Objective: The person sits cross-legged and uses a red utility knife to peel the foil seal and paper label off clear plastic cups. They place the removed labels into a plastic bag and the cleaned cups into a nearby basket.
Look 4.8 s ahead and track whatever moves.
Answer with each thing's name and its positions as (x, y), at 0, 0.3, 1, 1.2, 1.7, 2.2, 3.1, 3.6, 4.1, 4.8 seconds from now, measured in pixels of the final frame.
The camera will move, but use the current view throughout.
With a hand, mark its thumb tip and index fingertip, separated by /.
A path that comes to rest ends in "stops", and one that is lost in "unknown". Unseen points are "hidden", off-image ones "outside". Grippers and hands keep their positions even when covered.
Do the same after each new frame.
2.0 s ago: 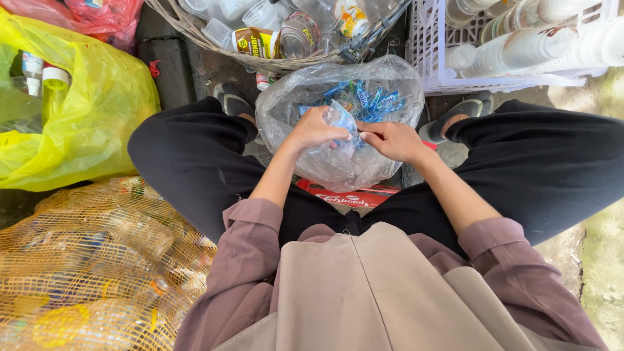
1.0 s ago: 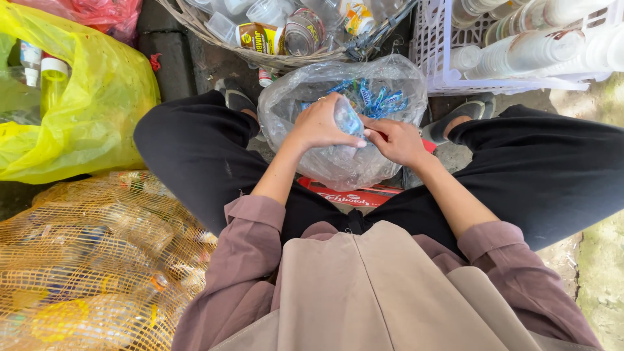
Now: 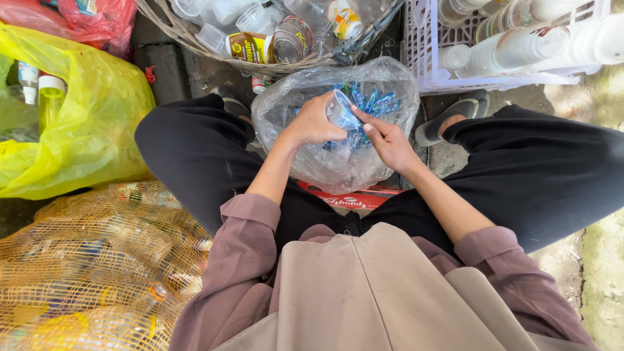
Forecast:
clear plastic cup: (336, 112) (336, 117) (329, 141) (328, 147) (345, 119) (341, 111) (336, 118) (336, 130) (338, 127) (334, 101)
red utility knife: (388, 139) (400, 136) (403, 136) (409, 130) (403, 134) (398, 138) (410, 132) (409, 131) (403, 133) hidden
blue foil seal: (346, 110) (346, 115) (355, 135) (357, 139) (364, 121) (358, 121) (353, 126) (359, 132) (362, 128) hidden
left hand: (347, 136)/(341, 113) (342, 142)/(342, 122) (348, 127)/(347, 134) (343, 139)/(349, 144) (362, 138)/(339, 91) (357, 137)/(340, 98) (346, 142)/(345, 114) (345, 143)/(350, 128) (344, 147)/(355, 125) (340, 127)/(348, 92)
right hand: (368, 127)/(355, 110) (369, 134)/(355, 114) (367, 137)/(351, 124) (370, 136)/(348, 120) (378, 124)/(362, 111) (370, 132)/(357, 111) (371, 132)/(356, 115) (370, 128)/(352, 112) (374, 133)/(355, 108) (389, 100)/(383, 80)

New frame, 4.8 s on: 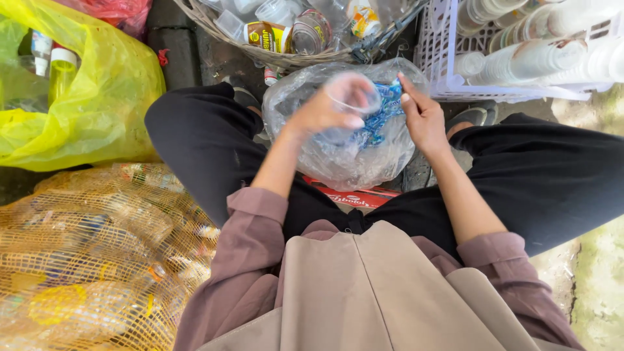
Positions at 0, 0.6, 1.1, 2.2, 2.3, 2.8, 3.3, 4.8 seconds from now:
clear plastic cup: (350, 98) (143, 158) (144, 165) (361, 86) (363, 89) (384, 97) (383, 90) (359, 136)
red utility knife: hidden hidden hidden (399, 125) (395, 126) (415, 134) (420, 137) (451, 129)
left hand: (354, 124)/(365, 90) (108, 149)/(134, 142) (126, 165)/(155, 159) (374, 98)/(359, 67) (366, 87)/(359, 67) (373, 95)/(373, 101) (376, 110)/(354, 58) (355, 164)/(373, 131)
right hand: (404, 100)/(400, 80) (394, 106)/(389, 87) (383, 127)/(388, 112) (360, 132)/(373, 107) (359, 134)/(371, 112) (381, 132)/(391, 109) (387, 130)/(391, 119) (400, 139)/(382, 105)

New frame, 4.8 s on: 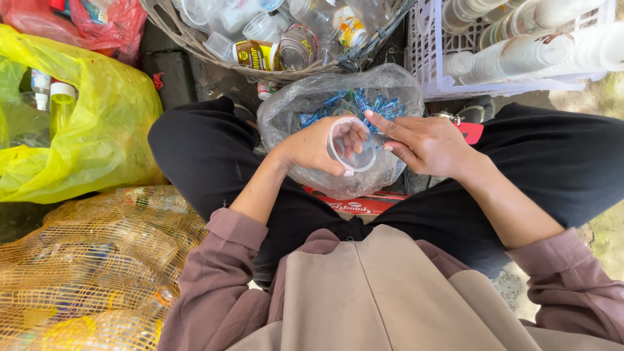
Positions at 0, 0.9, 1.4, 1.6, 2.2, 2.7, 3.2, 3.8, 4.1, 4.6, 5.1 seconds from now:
clear plastic cup: (350, 144) (350, 139) (348, 156) (346, 167) (342, 174) (345, 115) (354, 126) (345, 105) (349, 109) (358, 117) (359, 115)
red utility knife: (438, 133) (437, 135) (438, 130) (438, 131) (438, 127) (415, 150) (435, 138) (403, 145) (404, 143) (408, 140) (411, 137)
left hand: (348, 173)/(363, 138) (358, 168)/(363, 133) (344, 167)/(371, 160) (345, 175)/(372, 175) (336, 155)/(378, 176) (362, 133)/(348, 89) (366, 147)/(358, 103) (370, 128)/(342, 80) (374, 131)/(346, 84) (383, 138)/(357, 87) (381, 141)/(360, 90)
right hand: (389, 145)/(368, 113) (388, 143)/(371, 116) (389, 151)/(365, 124) (384, 156)/(361, 130) (385, 146)/(361, 119) (386, 146)/(377, 106) (385, 134)/(375, 105) (396, 126)/(382, 95) (388, 128)/(381, 95) (396, 113)/(383, 88) (398, 113)/(381, 92)

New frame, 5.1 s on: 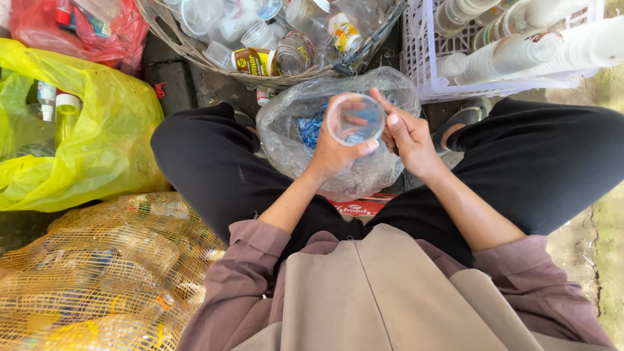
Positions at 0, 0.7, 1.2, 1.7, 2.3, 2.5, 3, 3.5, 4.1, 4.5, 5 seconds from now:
clear plastic cup: (354, 120) (346, 113) (334, 107) (343, 108) (351, 117) (355, 122) (342, 117) (349, 117) (343, 107) (350, 118) (348, 111)
red utility knife: (405, 140) (398, 144) (384, 136) (389, 132) (394, 139) (395, 141) (391, 137) (396, 134) (390, 131) (395, 131) (394, 136)
left hand: (375, 144)/(354, 96) (361, 132)/(345, 94) (356, 122)/(335, 86) (358, 124)/(342, 89) (363, 140)/(351, 100) (360, 143)/(356, 101) (365, 138)/(345, 97) (371, 145)/(353, 98) (370, 134)/(341, 83) (376, 137)/(347, 89) (367, 132)/(336, 93)
right hand: (392, 117)/(374, 97) (389, 114)/(371, 98) (377, 123)/(363, 101) (384, 119)/(369, 95) (390, 109)/(368, 93) (391, 110)/(369, 96) (381, 124)/(367, 97) (393, 116)/(372, 111) (380, 121)/(370, 96) (383, 114)/(368, 90) (388, 112)/(367, 106)

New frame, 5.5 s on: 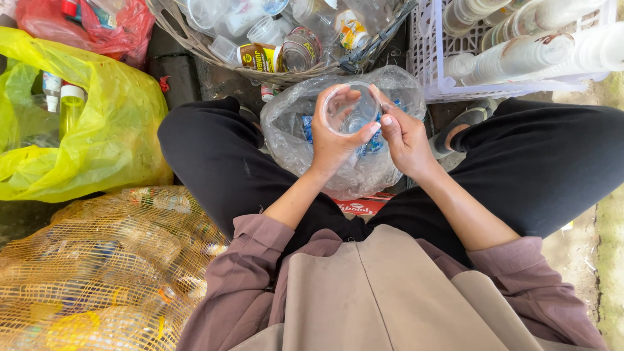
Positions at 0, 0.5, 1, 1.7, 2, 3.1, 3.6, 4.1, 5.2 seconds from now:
clear plastic cup: (350, 111) (359, 117) (352, 113) (356, 118) (362, 126) (339, 104) (344, 112) (352, 116) (352, 118)
red utility knife: (396, 132) (403, 132) (399, 133) (401, 132) (405, 136) (385, 147) (391, 140) (401, 145) (401, 145)
left hand: (379, 129)/(347, 90) (381, 145)/(365, 96) (382, 137)/(351, 89) (376, 147)/(360, 98) (372, 152)/(357, 107) (370, 124)/(324, 84) (378, 132)/(328, 95) (376, 138)/(341, 94) (366, 139)/(355, 98)
right hand: (384, 117)/(370, 98) (395, 109)/(376, 103) (388, 117)/(377, 111) (389, 113)/(371, 100) (395, 113)/(373, 108) (379, 135)/(375, 95) (383, 128)/(372, 98) (393, 121)/(372, 99) (396, 113)/(373, 97)

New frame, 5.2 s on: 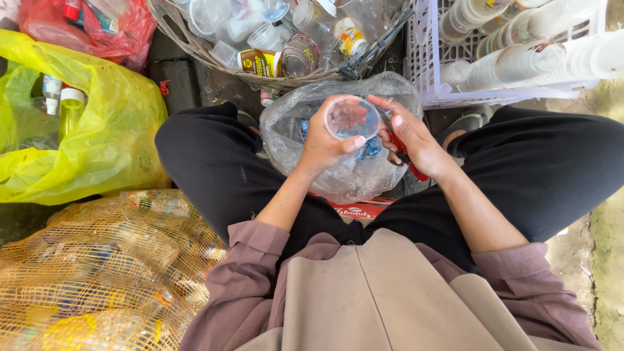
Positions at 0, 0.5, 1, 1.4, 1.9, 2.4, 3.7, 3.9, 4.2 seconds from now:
clear plastic cup: (352, 120) (338, 118) (343, 108) (334, 106) (355, 111) (372, 115) (457, 70) (450, 75) (446, 73)
red utility knife: (401, 146) (407, 151) (407, 125) (404, 122) (399, 125) (417, 126) (480, 70) (476, 77) (485, 94)
left hand: (367, 140)/(355, 100) (347, 109)/(330, 105) (335, 101)/(331, 113) (326, 101)/(327, 108) (331, 105)/(331, 110) (351, 110)/(370, 99) (320, 97)/(322, 87) (322, 98)/(325, 90) (328, 81)/(327, 75)
right hand: (396, 114)/(373, 99) (382, 113)/(375, 107) (387, 125)/(384, 113) (388, 123)/(382, 120) (362, 128)/(370, 93) (390, 121)/(391, 96) (463, 73)/(481, 62) (455, 80)/(471, 73) (453, 81)/(467, 71)

